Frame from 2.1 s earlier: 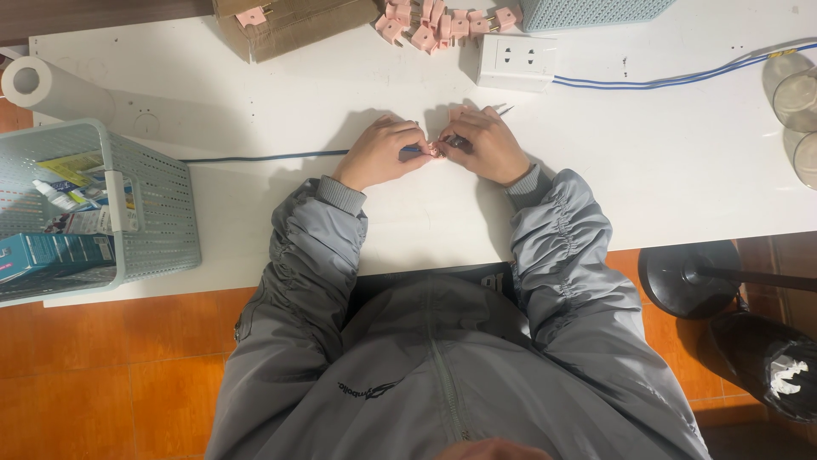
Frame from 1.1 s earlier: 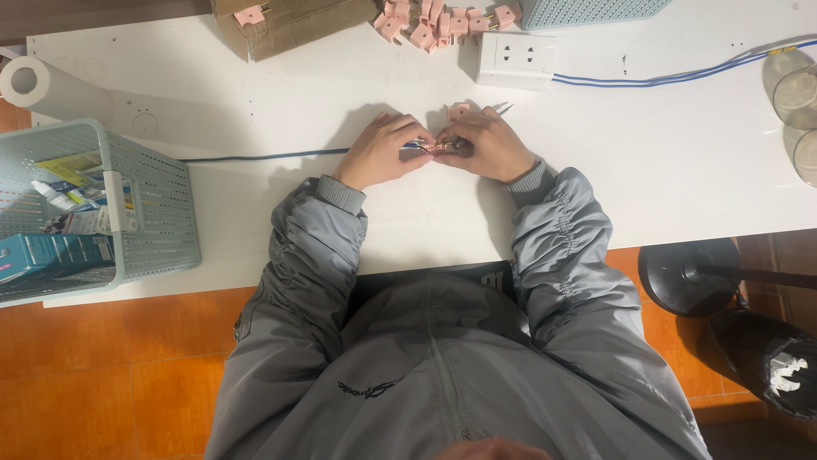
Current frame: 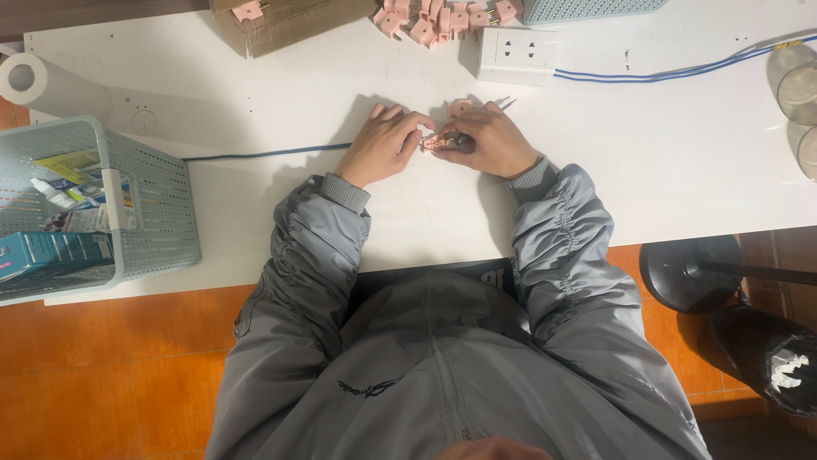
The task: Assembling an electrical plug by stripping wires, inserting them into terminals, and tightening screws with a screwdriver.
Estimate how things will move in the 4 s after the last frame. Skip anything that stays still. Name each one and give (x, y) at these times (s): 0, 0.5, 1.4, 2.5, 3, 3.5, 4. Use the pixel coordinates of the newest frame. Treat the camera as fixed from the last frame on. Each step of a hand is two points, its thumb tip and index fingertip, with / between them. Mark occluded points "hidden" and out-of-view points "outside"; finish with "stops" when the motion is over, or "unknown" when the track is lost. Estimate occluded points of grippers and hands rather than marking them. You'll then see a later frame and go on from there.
clear-handled screwdriver: (467, 138) (470, 126) (500, 85) (508, 79) (494, 86) (473, 100) (469, 103)
left hand: (420, 132)/(430, 125) (392, 121)/(397, 114) (393, 125)/(389, 110) (441, 141)/(433, 124) (447, 151)/(443, 136) (448, 150)/(439, 139) (448, 150)/(429, 143)
right hand: (436, 154)/(444, 135) (443, 141)/(448, 124) (484, 85)/(494, 55) (492, 79)/(498, 76) (480, 87)/(489, 63) (467, 100)/(474, 71) (472, 103)/(471, 70)

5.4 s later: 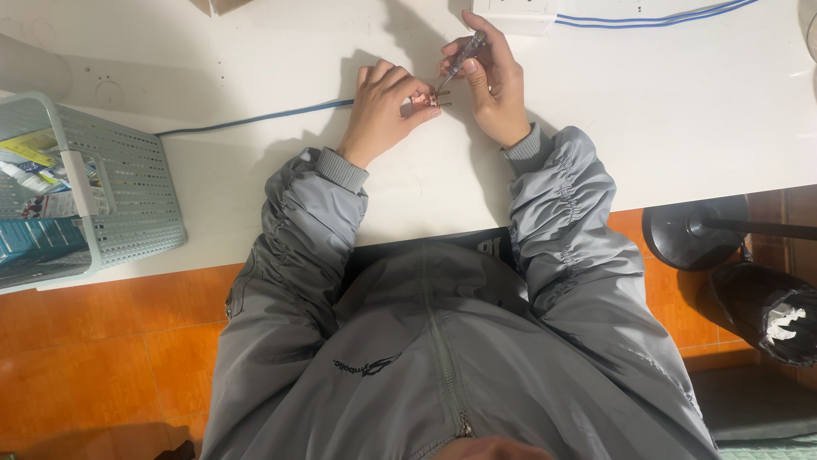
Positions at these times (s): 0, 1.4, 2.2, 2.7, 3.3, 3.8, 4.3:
clear-handled screwdriver: (461, 59) (462, 60) (459, 62) (443, 71) stops
right hand: (466, 59)/(467, 18) (468, 62)/(467, 19) (465, 64)/(458, 37) (437, 80)/(435, 50) stops

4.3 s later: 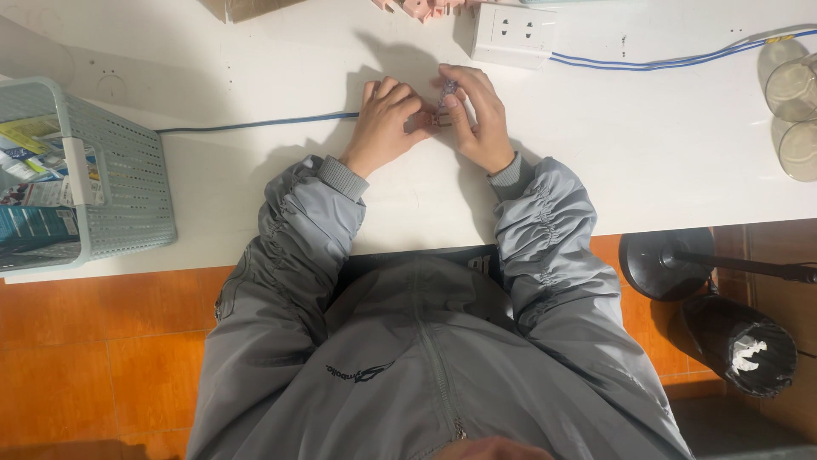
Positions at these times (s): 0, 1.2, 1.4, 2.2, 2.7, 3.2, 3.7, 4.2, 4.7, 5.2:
clear-handled screwdriver: (448, 91) (485, 78) (482, 86) (477, 91) (474, 93) (459, 111) (452, 115) stops
pink plug cover: hidden (456, 94) (454, 91) (453, 89) (447, 94) (433, 116) stops
left hand: (436, 128)/(427, 119) (433, 122)/(427, 92) (404, 109)/(395, 101) (385, 114)/(373, 118) (396, 95)/(389, 99) (410, 102)/(399, 101) (408, 100)/(401, 105) (406, 102)/(398, 106) (430, 117)/(423, 117) (428, 111)/(423, 106)
right hand: (449, 99)/(442, 73) (475, 77)/(477, 46) (459, 88)/(466, 64) (455, 100)/(464, 84) (446, 107)/(457, 86) (433, 129)/(437, 108) (430, 134)/(434, 114) (432, 134)/(437, 111) (424, 131)/(433, 111) (425, 125)/(436, 101)

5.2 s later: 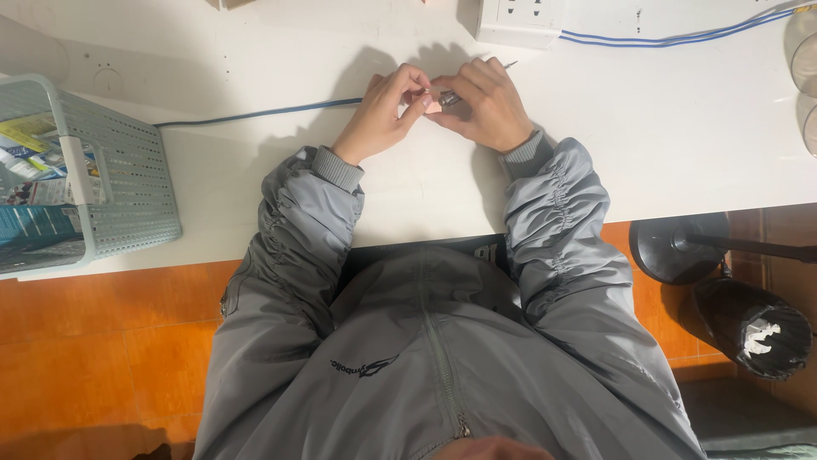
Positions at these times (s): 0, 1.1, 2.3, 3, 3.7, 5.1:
clear-handled screwdriver: (453, 97) (454, 96) (459, 90) (458, 90) (458, 90) (428, 79)
pink plug body with metal prongs: (433, 106) (432, 104) (434, 96) (433, 95) (434, 96) (380, 31)
pink plug cover: (431, 102) (432, 100) (433, 92) (433, 91) (433, 92) (375, 33)
left hand: (430, 97)/(425, 92) (427, 96)/(427, 93) (428, 97)/(440, 88) (425, 95)/(434, 89) (423, 91)/(427, 93) (374, 48)/(370, 26)
right hand: (427, 111)/(438, 86) (427, 111)/(439, 87) (429, 109)/(441, 82) (428, 109)/(440, 84) (429, 110)/(441, 84) (416, 83)/(412, 81)

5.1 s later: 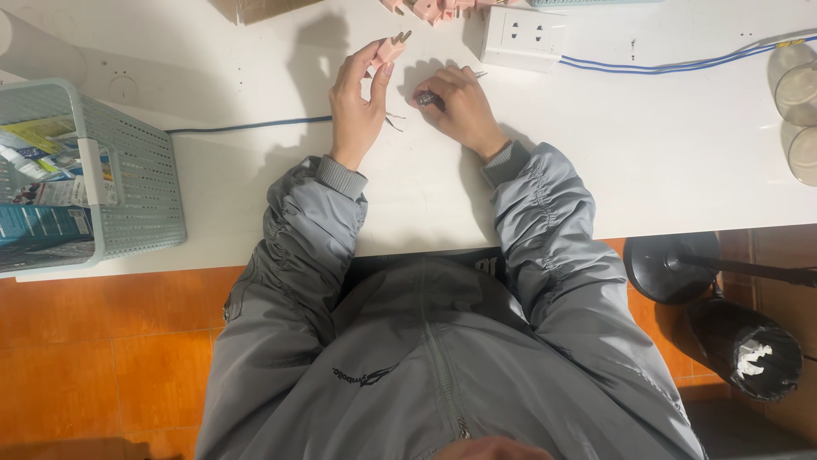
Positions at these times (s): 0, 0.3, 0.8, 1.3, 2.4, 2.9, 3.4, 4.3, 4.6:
clear-handled screwdriver: (434, 96) (434, 96) (433, 96) (433, 97) (432, 96) (433, 99) (445, 91) (460, 91) (461, 91)
pink plug body with metal prongs: (392, 50) (393, 50) (394, 50) (394, 51) (396, 50) (399, 52) (402, 54) (427, 71) (428, 72)
pink plug cover: (387, 51) (388, 51) (389, 51) (390, 53) (392, 52) (395, 54) (400, 57) (423, 71) (425, 71)
left hand: (385, 65)/(382, 45) (386, 67)/(383, 46) (387, 67)/(383, 46) (388, 68)/(384, 46) (389, 69)/(385, 47) (392, 71)/(387, 51) (400, 73)/(394, 57) (424, 87)/(430, 76) (423, 85)/(431, 76)
right hand: (423, 100)/(419, 97) (417, 101)/(418, 97) (415, 102)/(418, 98) (416, 102)/(418, 98) (418, 102)/(418, 98) (420, 104)/(420, 101) (431, 91)/(427, 87) (436, 87)/(434, 86) (436, 86)/(435, 85)

